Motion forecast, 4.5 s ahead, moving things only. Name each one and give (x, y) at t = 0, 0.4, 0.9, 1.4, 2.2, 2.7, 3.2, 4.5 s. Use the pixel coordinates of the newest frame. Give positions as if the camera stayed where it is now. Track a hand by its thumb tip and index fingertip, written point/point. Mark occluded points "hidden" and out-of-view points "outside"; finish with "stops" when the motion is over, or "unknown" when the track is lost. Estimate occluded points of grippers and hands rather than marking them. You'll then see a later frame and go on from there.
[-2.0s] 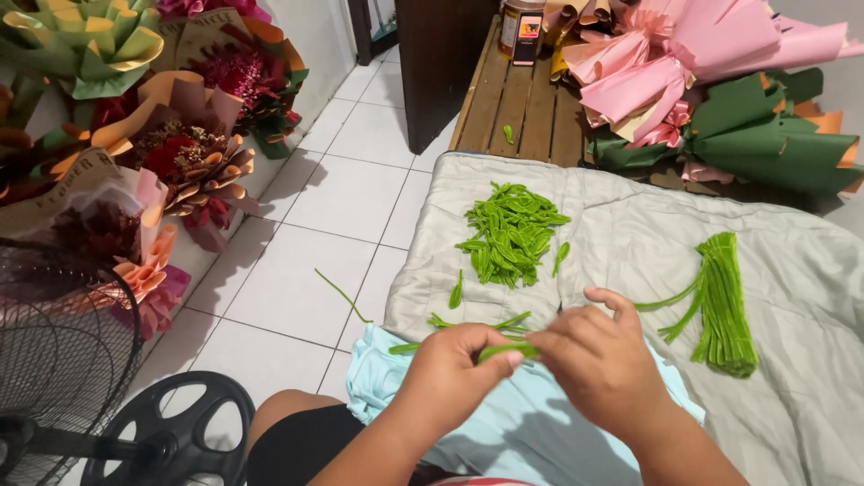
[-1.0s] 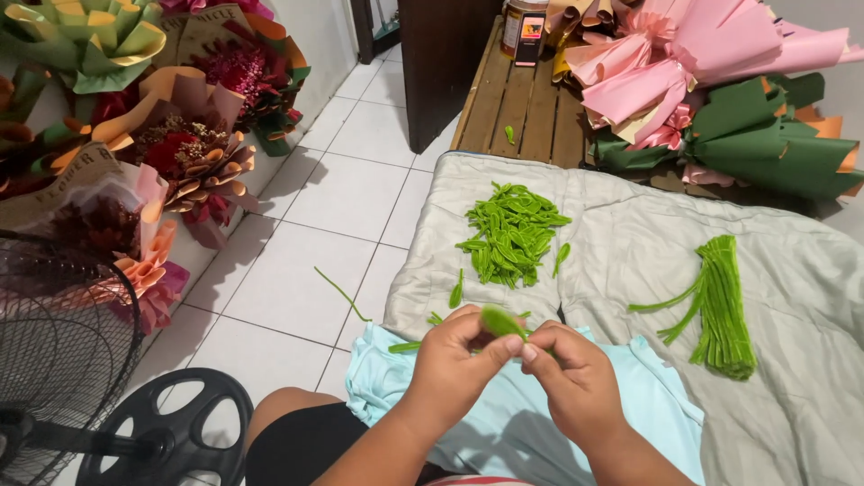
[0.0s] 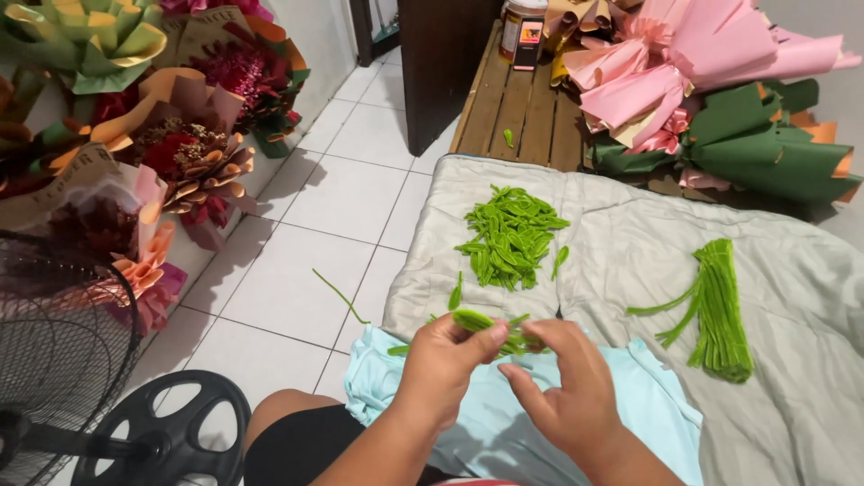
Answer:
left hand: (503, 330)/(502, 324) (513, 340)/(510, 330) (499, 330)/(498, 323) (512, 336)/(508, 330) (514, 342)/(517, 338) (399, 294)/(416, 294) (423, 333)/(436, 338) (458, 361)/(460, 360)
right hand: (506, 368)/(526, 330) (521, 353)/(523, 347) (500, 375)/(526, 332) (527, 343)/(515, 363) (517, 351)/(512, 374) (495, 334)/(496, 339) (502, 318)/(517, 297) (530, 348)/(524, 350)

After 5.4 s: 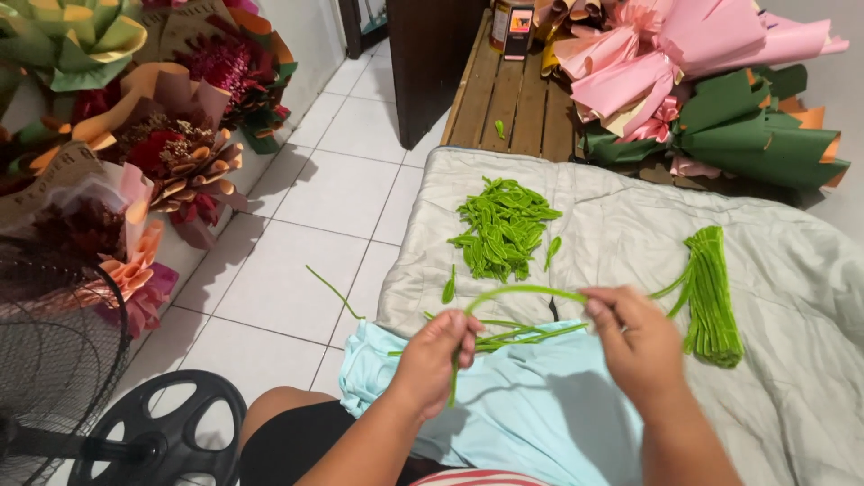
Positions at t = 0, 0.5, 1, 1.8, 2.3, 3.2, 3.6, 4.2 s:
green pipe cleaner stem: (510, 288) (437, 278) (429, 291) (485, 365) (496, 352) (480, 394) (477, 422) (506, 347)
left hand: (461, 315)/(478, 331) (451, 287)/(478, 293) (441, 299)/(462, 313) (487, 370)/(490, 368) (489, 360)/(488, 383) (497, 359)/(510, 377) (498, 362)/(511, 383) (490, 356)/(497, 383)
right hand: (594, 307)/(582, 294) (497, 367)/(491, 372) (470, 391)/(470, 398) (508, 362)/(509, 369) (508, 358)/(513, 343) (509, 354)/(512, 341) (511, 361)/(506, 345) (552, 307)/(550, 312)

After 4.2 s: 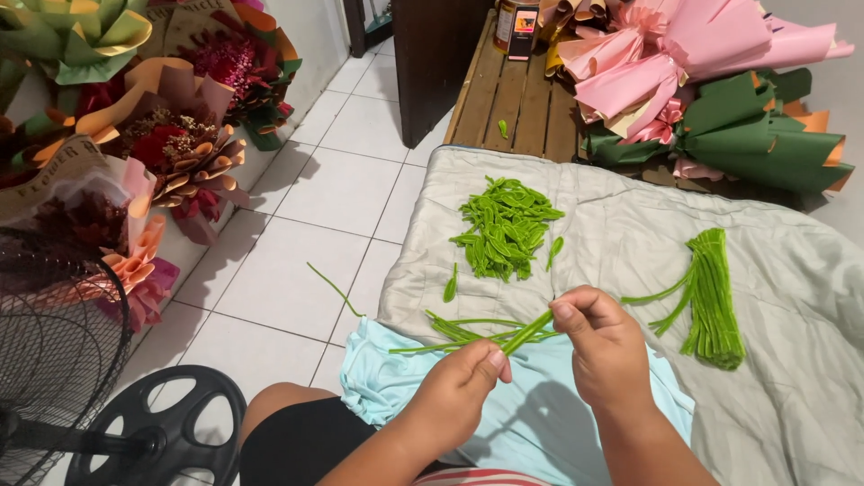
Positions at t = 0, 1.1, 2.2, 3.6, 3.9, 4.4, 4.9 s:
green pipe cleaner stem: (513, 344) (526, 345) (540, 316) (528, 321) (521, 329) (516, 334) (517, 361)
left hand: (497, 354)/(503, 381) (495, 377)/(492, 417) (494, 349)/(493, 352) (474, 321)/(503, 320) (498, 337)/(500, 329) (498, 338)/(500, 332) (506, 363)/(506, 359)
right hand: (559, 305)/(557, 310) (578, 294)/(575, 296) (621, 279)/(619, 281) (538, 321)/(526, 314) (528, 332)/(519, 324) (519, 338)/(513, 330) (525, 344)/(521, 360)

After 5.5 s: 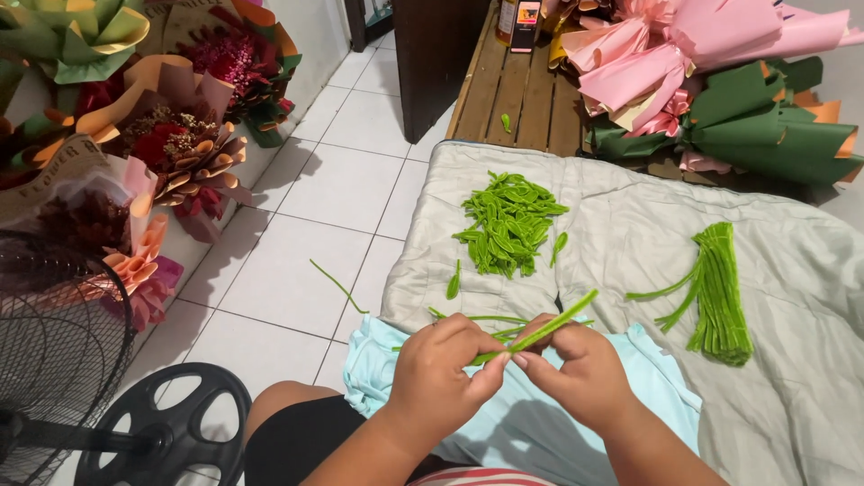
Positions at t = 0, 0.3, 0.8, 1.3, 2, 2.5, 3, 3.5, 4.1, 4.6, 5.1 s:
green pipe cleaner stem: (514, 348) (515, 373) (518, 353) (511, 337) (520, 333) (496, 344) (498, 329) (487, 313) (498, 323) (497, 330) (490, 335)
left hand: (504, 354)/(499, 351) (503, 353)/(494, 359) (508, 357)/(502, 355) (505, 344)/(498, 350) (489, 336)/(491, 361) (512, 378)/(504, 360) (502, 336)/(489, 338) (493, 312)/(484, 318) (461, 323)/(462, 300) (500, 337)/(495, 339) (492, 320)/(490, 327)
right hand: (516, 357)/(512, 355) (526, 369)/(515, 358) (520, 360)/(524, 356) (521, 345)/(519, 345) (527, 334)/(534, 344) (507, 355)/(508, 350) (510, 342)/(509, 345) (495, 341)/(484, 359) (514, 342)/(503, 361) (502, 351)/(496, 376) (496, 352)/(492, 375)

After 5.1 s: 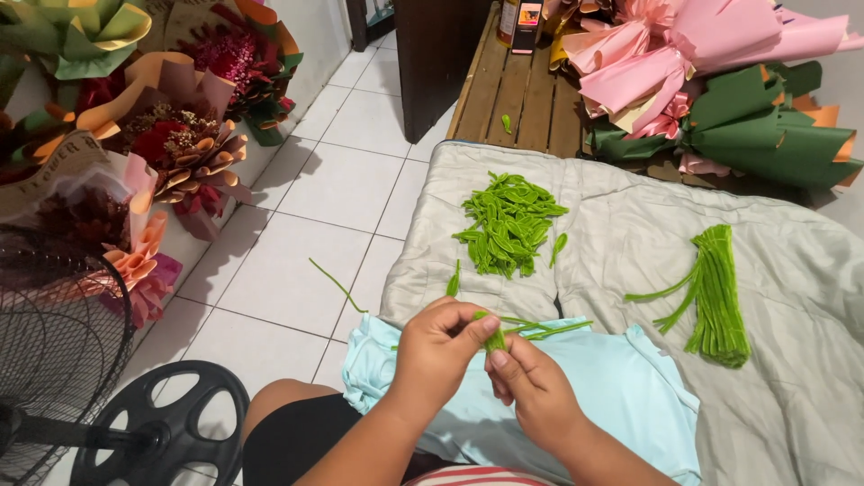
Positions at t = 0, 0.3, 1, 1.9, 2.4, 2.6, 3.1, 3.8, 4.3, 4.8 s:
left hand: (494, 320)/(492, 327) (490, 321)/(482, 332) (498, 325)/(492, 324) (507, 339)/(501, 323) (504, 334)/(500, 335) (501, 326)/(494, 331) (503, 330)/(497, 334) (504, 351)/(504, 351) (499, 338)/(496, 344) (505, 336)/(496, 342)
right hand: (498, 352)/(493, 375) (501, 353)/(503, 380) (505, 350)/(511, 331) (523, 339)/(523, 344) (512, 344)/(513, 344) (514, 345)/(515, 330) (518, 340)/(514, 330) (526, 343)/(514, 339) (518, 345)/(517, 328) (525, 339)/(516, 333)

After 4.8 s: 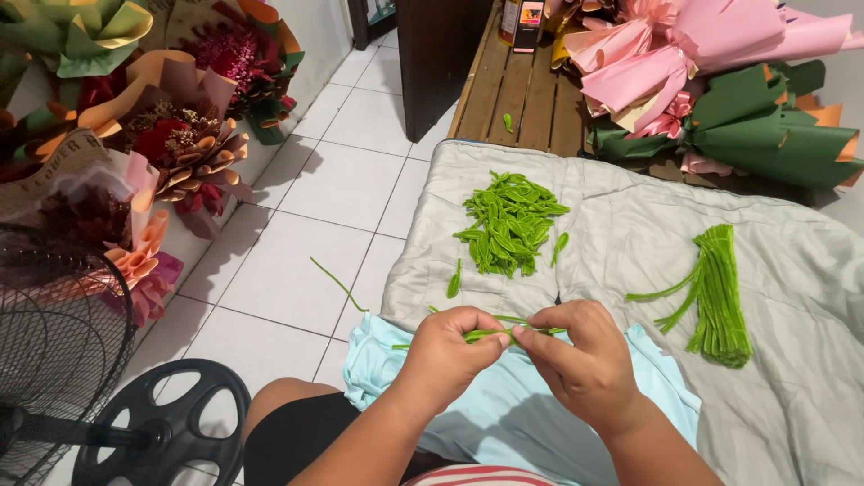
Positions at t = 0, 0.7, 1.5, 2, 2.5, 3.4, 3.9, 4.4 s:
green pipe cleaner stem: (499, 333) (506, 347) (502, 345) (503, 341) (531, 336) stops
left hand: (508, 336)/(499, 342) (508, 350)/(511, 354) (507, 347)/(517, 344) (510, 343)/(508, 348) (520, 358)/(524, 355) (513, 338)/(514, 343) (517, 341)/(519, 343) (516, 346)/(511, 356)
right hand: (528, 339)/(519, 333) (524, 346)/(525, 352) (527, 345)/(524, 340) (526, 354)/(521, 342) (535, 346)/(544, 357) (559, 360)/(543, 355) (535, 346)/(549, 354) (538, 357)/(554, 361)

